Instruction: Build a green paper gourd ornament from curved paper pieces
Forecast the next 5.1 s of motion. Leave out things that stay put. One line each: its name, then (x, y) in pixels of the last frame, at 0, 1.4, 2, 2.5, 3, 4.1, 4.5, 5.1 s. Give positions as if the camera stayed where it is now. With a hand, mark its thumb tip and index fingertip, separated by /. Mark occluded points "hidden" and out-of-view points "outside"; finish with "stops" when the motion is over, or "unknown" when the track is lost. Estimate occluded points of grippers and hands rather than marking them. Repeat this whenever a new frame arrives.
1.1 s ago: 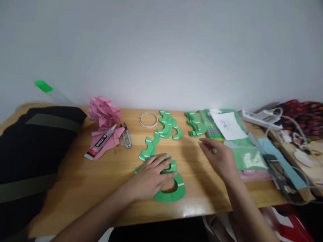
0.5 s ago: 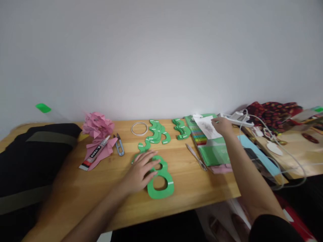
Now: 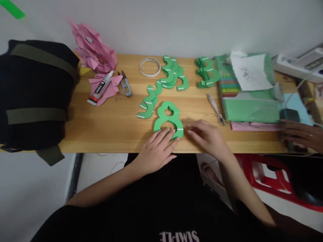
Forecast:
left hand: (176, 155)/(178, 139) (178, 153)/(178, 137) (178, 153)/(179, 137) (178, 152)/(178, 137) (178, 153)/(178, 137) (179, 152)/(179, 137) (180, 140)/(179, 128) (179, 141)/(183, 121)
right hand: (190, 131)/(187, 129) (181, 134)/(178, 132) (181, 133)/(177, 130) (181, 133)/(178, 131) (181, 133)/(178, 130) (187, 128)/(188, 130) (192, 137)/(192, 135) (184, 143)/(181, 128)

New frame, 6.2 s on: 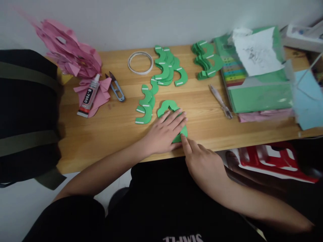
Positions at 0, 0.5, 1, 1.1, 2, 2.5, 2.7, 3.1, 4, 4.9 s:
layered green paper gourd ornament: (173, 122) (174, 125) (176, 122) (174, 123) (181, 120) (182, 120) (182, 120) (181, 120) (178, 125) (180, 126)
left hand: (183, 143)/(187, 120) (187, 148)/(188, 120) (184, 129)/(185, 112) (184, 119)/(185, 106) (180, 122)/(176, 103) (196, 123)/(175, 102) (196, 122)/(175, 103) (175, 115)/(173, 99) (178, 108)/(178, 101) (186, 103)/(187, 88)
right hand: (193, 150)/(181, 138) (255, 89)/(253, 88) (268, 40)/(273, 38) (270, 42)/(274, 41) (196, 122)/(187, 117) (202, 120)/(190, 115) (203, 119)/(193, 114) (185, 142)/(185, 120) (173, 165)/(174, 134) (165, 160)/(173, 131)

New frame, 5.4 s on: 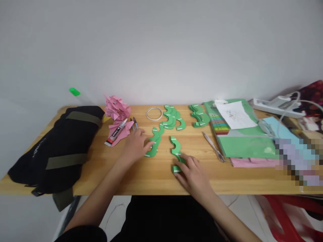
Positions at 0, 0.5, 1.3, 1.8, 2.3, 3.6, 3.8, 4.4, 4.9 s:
layered green paper gourd ornament: (176, 153) (176, 152) (177, 160) stops
single green paper gourd cutout: (152, 148) (151, 147) (175, 135) (169, 144) (170, 148) stops
left hand: (152, 141)/(149, 140) (148, 152)/(149, 149) (178, 141)/(172, 130) (172, 135)/(170, 137) unknown
right hand: (176, 172)/(174, 162) (173, 148)/(171, 147) (172, 141)/(173, 138) (172, 136)/(170, 144) (174, 136)/(175, 140) (176, 136)/(178, 140) (175, 136)/(179, 142) (175, 140)/(175, 139) (175, 141)/(175, 140)

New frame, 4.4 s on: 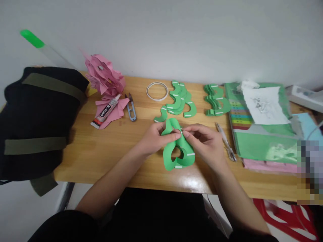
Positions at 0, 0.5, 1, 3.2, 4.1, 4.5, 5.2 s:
single green paper gourd cutout: (178, 143) (177, 143) (177, 144) (175, 142) (167, 135) stops
right hand: (183, 134)/(184, 132) (183, 135)/(183, 133) (183, 134)/(183, 133) (182, 135)/(185, 133) (262, 97)/(264, 100) (243, 108)/(245, 109) (254, 106)/(254, 109)

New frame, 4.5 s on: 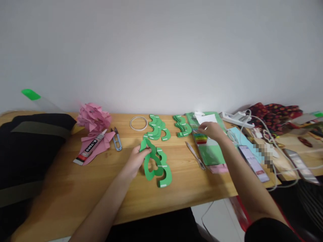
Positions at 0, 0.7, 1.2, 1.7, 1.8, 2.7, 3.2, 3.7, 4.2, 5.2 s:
single green paper gourd cutout: (151, 158) (150, 157) (151, 158) (148, 151) (151, 143) (158, 143) (153, 148) stops
left hand: (153, 149)/(152, 148) (153, 149)/(151, 148) (152, 148)/(151, 147) (146, 144)/(142, 139) (150, 145)/(143, 135) (161, 154)/(159, 151) (161, 153)/(160, 149) (161, 154)/(161, 153) stops
right hand: (199, 129)/(200, 129) (205, 127)/(205, 129) (210, 124)/(207, 124) (155, 156)/(161, 160) (157, 152)/(161, 154) (163, 151)/(165, 154) (163, 152)/(166, 150) (163, 153)/(165, 152) stops

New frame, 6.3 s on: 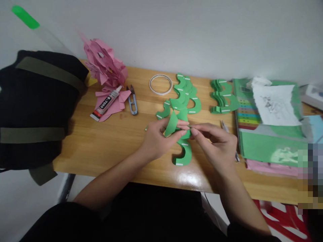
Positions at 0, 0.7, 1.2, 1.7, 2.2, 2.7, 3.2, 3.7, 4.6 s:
single green paper gourd cutout: (177, 121) (176, 121) (176, 121) (172, 111) (171, 105) hidden hidden hidden hidden
left hand: (185, 132)/(189, 127) (185, 132)/(188, 127) (185, 132)/(189, 129) (178, 121)/(178, 120) (187, 116)/(181, 105) unknown
right hand: (192, 131)/(190, 129) (191, 132)/(191, 130) (194, 131)/(194, 132) (285, 106)/(284, 109) (303, 96)/(310, 97) unknown

